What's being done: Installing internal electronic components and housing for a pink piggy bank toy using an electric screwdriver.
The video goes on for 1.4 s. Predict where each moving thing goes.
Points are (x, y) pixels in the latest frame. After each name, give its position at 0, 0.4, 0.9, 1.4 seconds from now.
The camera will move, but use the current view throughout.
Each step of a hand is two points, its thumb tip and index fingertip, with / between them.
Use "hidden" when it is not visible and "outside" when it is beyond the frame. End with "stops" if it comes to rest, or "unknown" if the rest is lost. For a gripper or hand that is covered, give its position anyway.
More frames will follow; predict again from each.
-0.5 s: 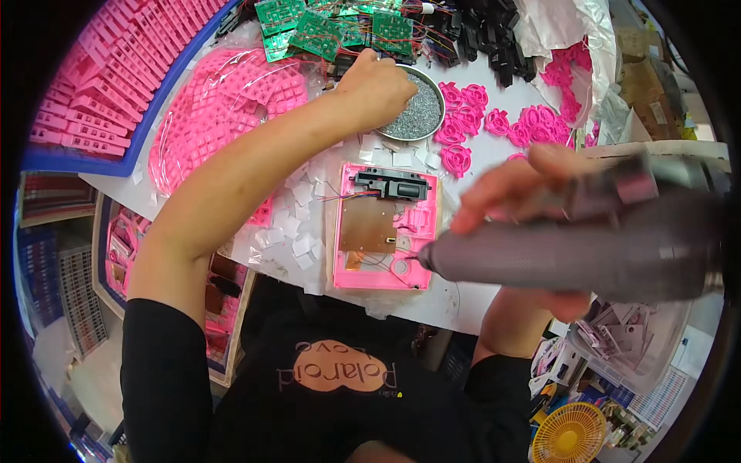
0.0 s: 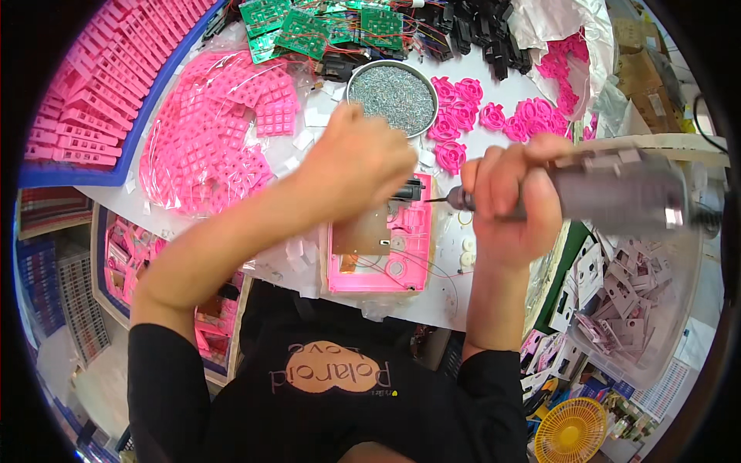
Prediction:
grey electric screwdriver: (579, 194) (556, 229) (553, 200) (514, 151)
left hand: (398, 168)/(396, 163) (397, 218)/(395, 215) (394, 205)/(400, 184) (386, 206)/(396, 179)
right hand: (536, 183)/(532, 137) (529, 239)/(528, 178) (496, 172)/(499, 145) (426, 151)/(436, 131)

